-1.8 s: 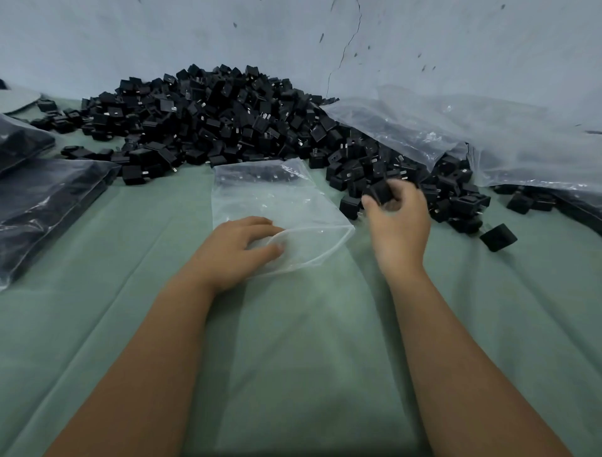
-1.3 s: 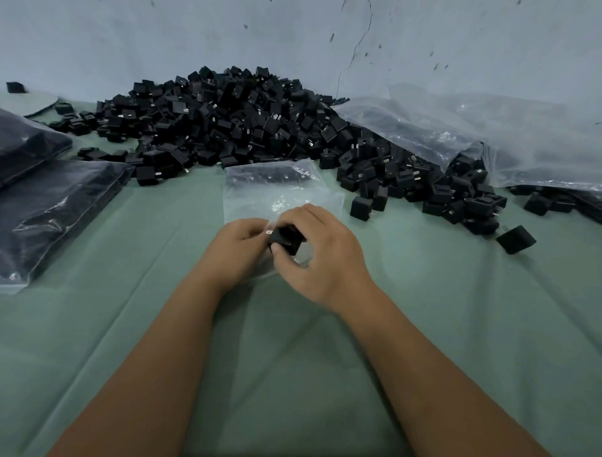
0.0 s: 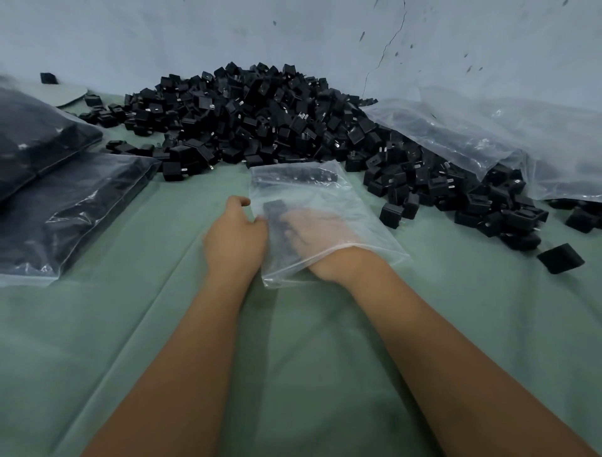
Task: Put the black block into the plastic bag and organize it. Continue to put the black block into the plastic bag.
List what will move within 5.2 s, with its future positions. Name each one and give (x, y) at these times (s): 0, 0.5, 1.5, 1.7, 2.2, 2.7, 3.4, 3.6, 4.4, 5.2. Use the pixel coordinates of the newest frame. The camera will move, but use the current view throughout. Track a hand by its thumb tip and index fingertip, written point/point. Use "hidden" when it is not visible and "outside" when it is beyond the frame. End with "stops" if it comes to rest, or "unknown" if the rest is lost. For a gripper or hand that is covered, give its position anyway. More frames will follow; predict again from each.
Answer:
black plug block: (275, 211) (263, 191) hidden hidden hidden hidden hidden hidden hidden hidden
black plug block: (391, 215) (391, 215) (391, 215) (391, 215) (406, 210) (304, 240) (306, 249) (305, 248) (307, 225) (285, 195)
left hand: (256, 213)/(246, 198) (257, 216)/(265, 204) (254, 225)/(264, 215) (316, 247)/(315, 235) (330, 290)/(317, 239) (288, 243)/(306, 250) (304, 213)/(305, 215) (303, 218)/(302, 220) (238, 208)/(250, 206) (238, 226)/(243, 199)
right hand: (286, 231)/(281, 225) (265, 213)/(262, 207) (415, 191)/(404, 184) (387, 217)/(393, 178) (403, 210)/(411, 189) (296, 250)/(303, 225) (310, 246)/(314, 255) (307, 246)/(309, 258) (304, 257)/(319, 280) (287, 217)/(280, 211)

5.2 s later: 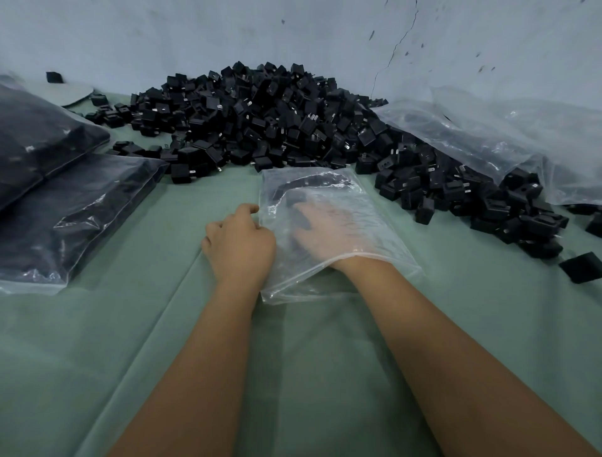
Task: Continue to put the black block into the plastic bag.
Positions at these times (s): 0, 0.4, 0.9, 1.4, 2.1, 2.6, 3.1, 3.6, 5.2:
black plug block: (581, 268) (581, 268) (581, 268) (513, 241) (428, 208) (427, 211) (319, 231) (321, 257) (321, 199)
left hand: (249, 231)/(253, 203) (249, 234)/(252, 206) (305, 242)/(318, 237) (306, 243)/(321, 240) (305, 240)/(322, 238) (347, 252)/(342, 233) (316, 248)/(326, 258) (306, 220)/(307, 223) (270, 226)/(267, 213)
right hand: (299, 222)/(291, 214) (291, 218)/(290, 199) (358, 277)/(354, 283) (516, 222)/(532, 222) (419, 221)/(443, 194) (414, 214)/(420, 205) (307, 239)/(318, 204) (313, 249)/(322, 233) (308, 227)/(312, 206)

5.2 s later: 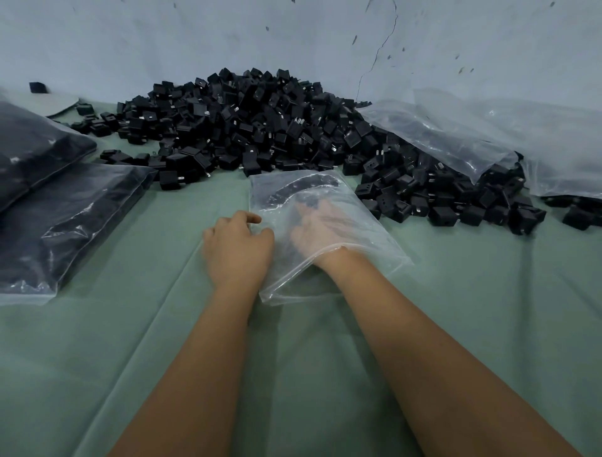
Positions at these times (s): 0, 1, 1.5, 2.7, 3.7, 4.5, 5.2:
clear plastic zip bag: (312, 233) (313, 234) (318, 237) (326, 238) (310, 226) (317, 232) (317, 234)
black plug block: (442, 216) (442, 216) (442, 216) (444, 219) (295, 255) (319, 239) (324, 228)
left hand: (260, 229)/(257, 216) (262, 233)/(261, 219) (308, 231)/(322, 223) (354, 288)/(349, 236) (285, 246)/(299, 245) (258, 211)/(271, 213) (255, 231)/(266, 217)
right hand: (298, 229)/(301, 208) (290, 223)/(288, 213) (294, 258)/(295, 258) (422, 220)/(450, 205) (300, 257)/(299, 241) (321, 239)/(317, 240) (309, 251)/(313, 265)

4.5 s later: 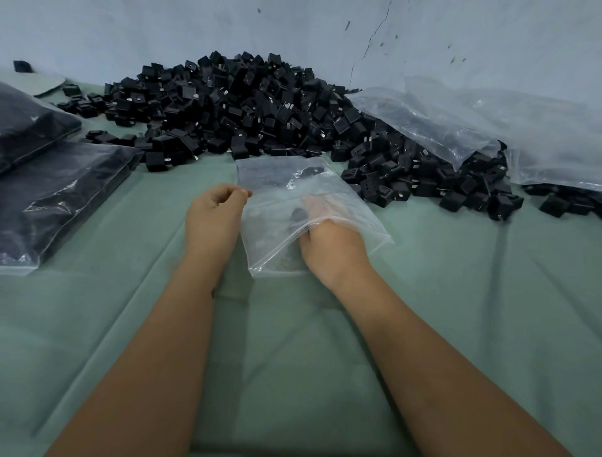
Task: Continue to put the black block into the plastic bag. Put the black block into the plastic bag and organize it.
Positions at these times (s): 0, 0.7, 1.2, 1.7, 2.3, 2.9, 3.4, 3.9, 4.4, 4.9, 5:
clear plastic zip bag: (299, 213) (300, 215) (303, 217) stops
black plug block: (300, 219) (304, 208) (310, 192) (306, 176) (302, 177) (300, 178) hidden hidden hidden hidden hidden
left hand: (241, 191)/(254, 193) (238, 211)/(251, 198) (243, 215)/(252, 202) (243, 212)/(253, 203) (242, 214)/(253, 204) (241, 214)/(251, 204) (255, 205)/(263, 191) (293, 226)/(301, 223) (287, 229)/(303, 220) (294, 227)/(306, 223) (299, 224)/(309, 223)
right hand: (302, 219)/(300, 221) (291, 231)/(296, 245) (291, 221)/(299, 191) (289, 202)/(296, 182) (290, 203)/(296, 188) (287, 204)/(291, 183) (288, 215)/(289, 205) (295, 171)/(275, 184) (376, 211)/(381, 190) (374, 209)/(389, 183) (367, 211)/(382, 184)

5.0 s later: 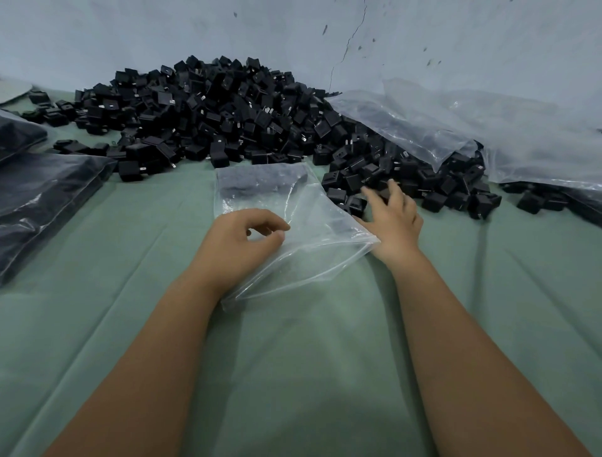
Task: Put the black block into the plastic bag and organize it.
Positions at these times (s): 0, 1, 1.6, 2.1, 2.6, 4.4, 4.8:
clear plastic zip bag: (283, 229) (277, 217) (281, 218) (282, 227) (271, 234) (277, 235) (280, 234)
black plug block: hidden (264, 236) (283, 240) (297, 220) (288, 223) hidden (300, 193)
left hand: (281, 232)/(291, 231) (268, 229)/(272, 229) (269, 198)/(282, 220) (227, 218)/(224, 204) (207, 223)/(214, 227) (258, 225)/(263, 203) (216, 231)/(211, 201)
right hand: (351, 215)/(364, 187) (252, 248)/(263, 230) (290, 238)/(278, 236) (294, 256)/(290, 264) (292, 255)/(286, 265) unknown

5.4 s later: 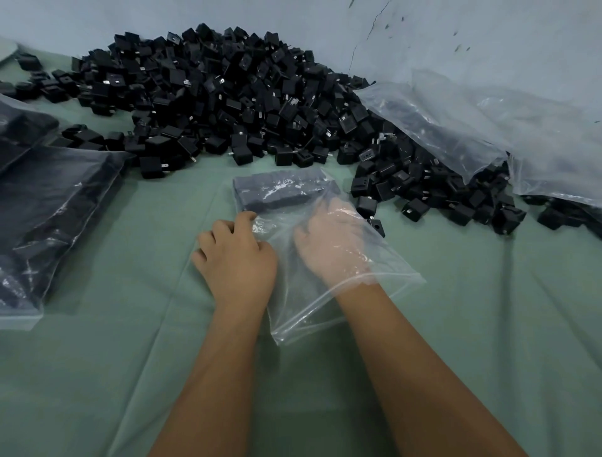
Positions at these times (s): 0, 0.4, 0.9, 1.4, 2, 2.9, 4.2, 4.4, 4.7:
clear plastic zip bag: (313, 248) (313, 249) (312, 251) (311, 250) (314, 249) (295, 230) (309, 231) (315, 238) (309, 233)
black plug block: (326, 195) (322, 193) (320, 191) (323, 183) stops
black plug block: (376, 227) (376, 227) (376, 227) (376, 227) (376, 227) (376, 227) (286, 269) (305, 265) (304, 268)
left hand: (251, 244)/(247, 212) (252, 243)/(247, 212) (252, 243)/(248, 213) (253, 243)/(249, 214) (256, 243)/(258, 214) (277, 218)/(276, 196) (298, 236)/(294, 244) (285, 219)/(301, 232) (236, 225)/(239, 216)
right hand: (303, 221)/(328, 203) (301, 227)/(310, 207) (296, 232)/(304, 197) (295, 229)/(306, 210) (319, 289)/(312, 277) (316, 207)/(311, 194) (289, 272)/(291, 253) (311, 256)/(326, 281) (318, 279)/(334, 293)

